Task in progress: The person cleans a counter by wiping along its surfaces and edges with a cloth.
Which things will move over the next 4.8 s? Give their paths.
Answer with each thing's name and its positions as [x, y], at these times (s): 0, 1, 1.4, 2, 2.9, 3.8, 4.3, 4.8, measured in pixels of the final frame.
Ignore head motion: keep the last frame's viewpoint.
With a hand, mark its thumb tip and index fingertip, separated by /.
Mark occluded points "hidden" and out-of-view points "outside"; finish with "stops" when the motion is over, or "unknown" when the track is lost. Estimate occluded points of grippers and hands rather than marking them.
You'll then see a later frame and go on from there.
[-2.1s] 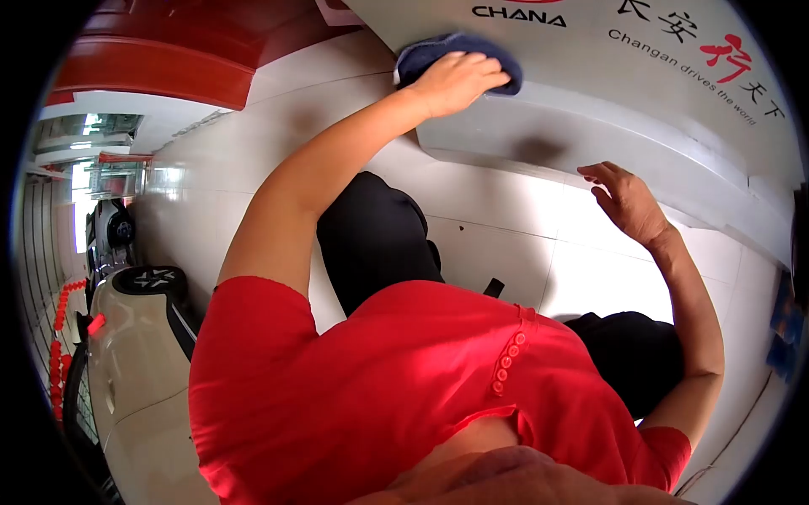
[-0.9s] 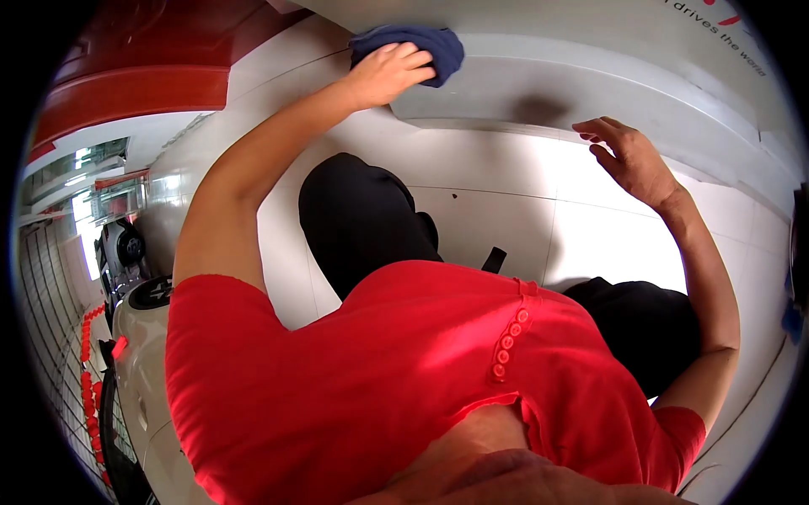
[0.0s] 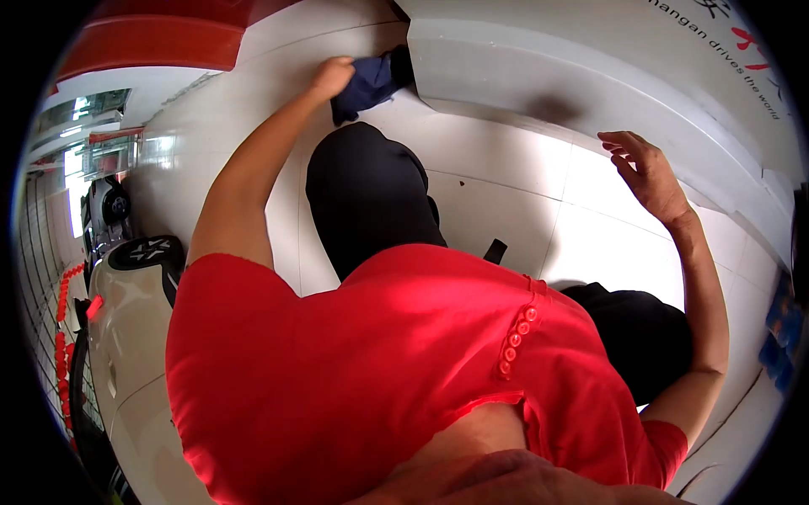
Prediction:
dark blue cloth: [373, 81] [440, 63] [417, 90] [412, 36] [424, 44] [516, 35] [614, 30] [581, 66]
left hand: [349, 72]/[355, 68] [427, 22]/[417, 19] [393, 72]/[399, 72] [410, 22]/[393, 30] [426, 19]/[434, 4] [504, 17]/[522, 4] unknown

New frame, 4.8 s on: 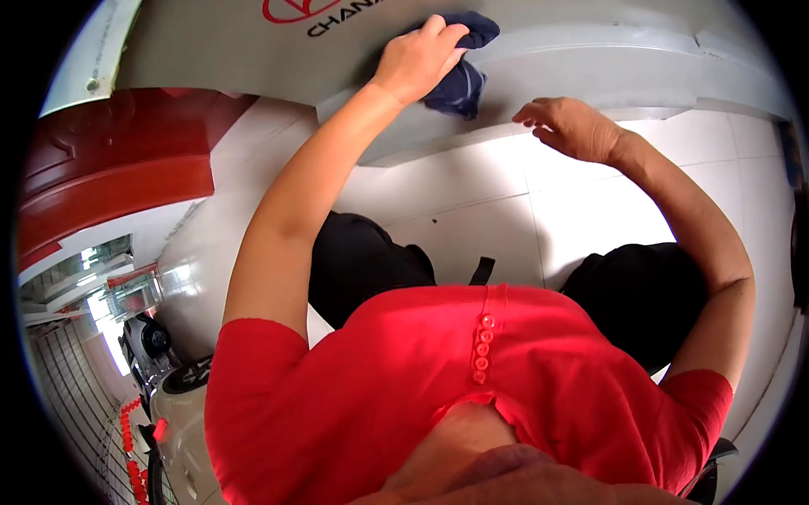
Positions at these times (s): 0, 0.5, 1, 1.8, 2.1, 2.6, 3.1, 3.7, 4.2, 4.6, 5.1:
dark blue cloth: [458, 69] [500, 24] [531, 10] [498, 81] [386, 146] [343, 178] [440, 141] [428, 160] [412, 169] [433, 173] [489, 161]
left hand: [462, 55]/[463, 36] outside outside [513, 60]/[503, 38] [396, 124]/[391, 106] [333, 138]/[324, 136] [401, 131]/[412, 129] [374, 135]/[364, 137] [381, 156]/[394, 151] [381, 169]/[391, 164] [463, 145]/[470, 140]

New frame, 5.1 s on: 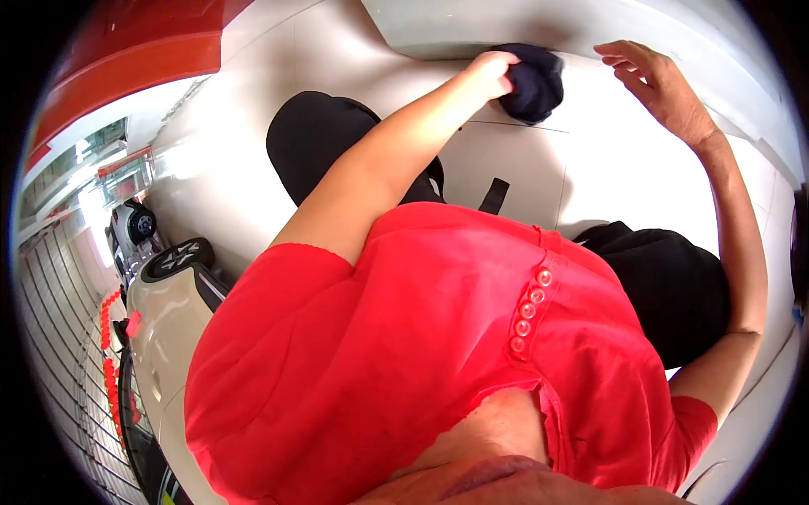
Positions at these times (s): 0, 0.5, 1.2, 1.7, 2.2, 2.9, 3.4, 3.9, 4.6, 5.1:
dark blue cloth: [531, 83] [532, 78] [565, 71] [527, 60] [503, 56] [519, 54] [514, 37] [669, 66] [434, 65] [492, 73]
left hand: [508, 57]/[516, 56] [503, 47]/[515, 43] [536, 41]/[541, 38] [510, 41]/[495, 31] [486, 41]/[461, 22] [513, 56]/[520, 39] [523, 68]/[535, 44] [676, 69]/[701, 55] [418, 69]/[426, 63] [528, 70]/[545, 67]

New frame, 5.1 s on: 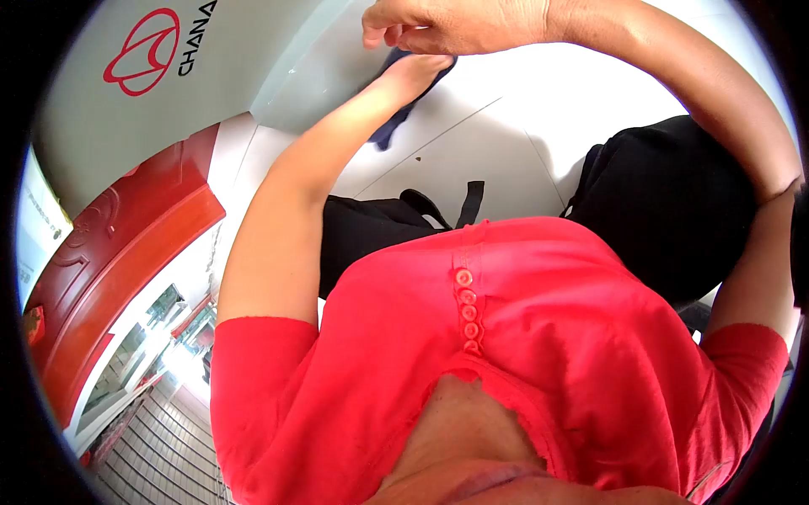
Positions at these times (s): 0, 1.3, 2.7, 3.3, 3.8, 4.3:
dark blue cloth: [402, 98] [363, 130] [409, 106] [410, 102] [444, 69] [354, 144]
left hand: [426, 73]/[438, 58] [354, 152]/[347, 152] [367, 111]/[370, 107] [358, 108]/[364, 109] [386, 62]/[395, 67] [313, 149]/[318, 147]
right hand: [406, 40]/[398, 37] [389, 21]/[355, 21] [405, 10]/[369, 8] [398, 20]/[362, 21] [402, 27]/[364, 29] [388, 27]/[351, 29]

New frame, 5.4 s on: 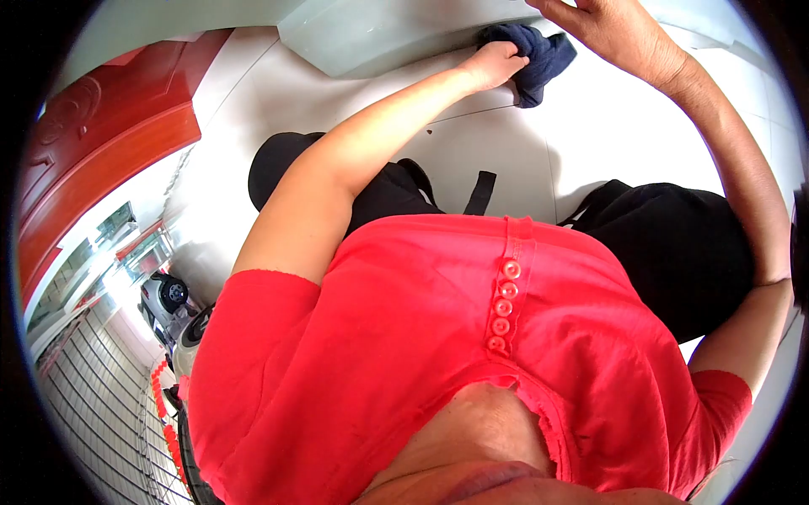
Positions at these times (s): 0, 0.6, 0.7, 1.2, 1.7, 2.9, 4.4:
dark blue cloth: [533, 61] [486, 76] [495, 75] [454, 76] [408, 89] [562, 3] outside
left hand: [523, 61]/[517, 66] [446, 54]/[448, 54] [461, 53]/[463, 52] [390, 66]/[394, 67] [358, 75]/[362, 74] outside outside
right hand: [545, 2]/outside [552, 1]/outside [545, 2]/outside outside outside outside unknown

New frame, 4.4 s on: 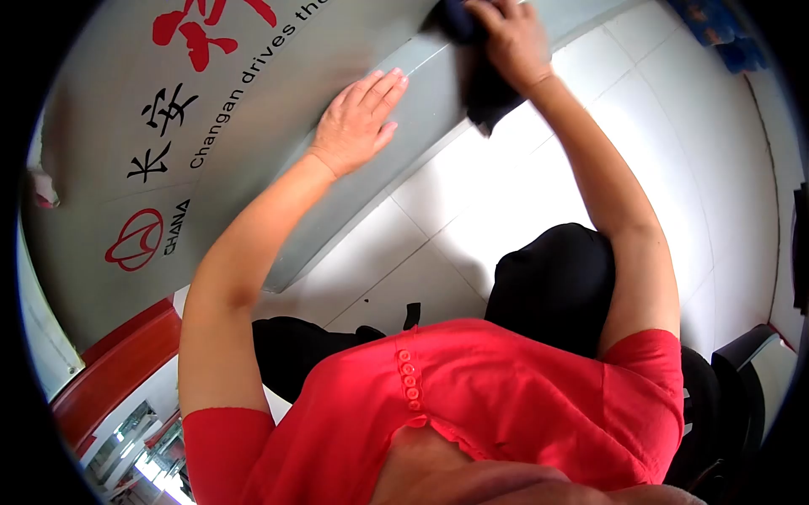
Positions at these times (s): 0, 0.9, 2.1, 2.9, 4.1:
dark blue cloth: [478, 63] [531, 73] [526, 95] [477, 137] [496, 104]
right hand: [497, 28]/[475, 6] [549, 29]/[574, 24] [549, 69]/[560, 70] [483, 119]/[489, 124] [452, 117]/[457, 88]

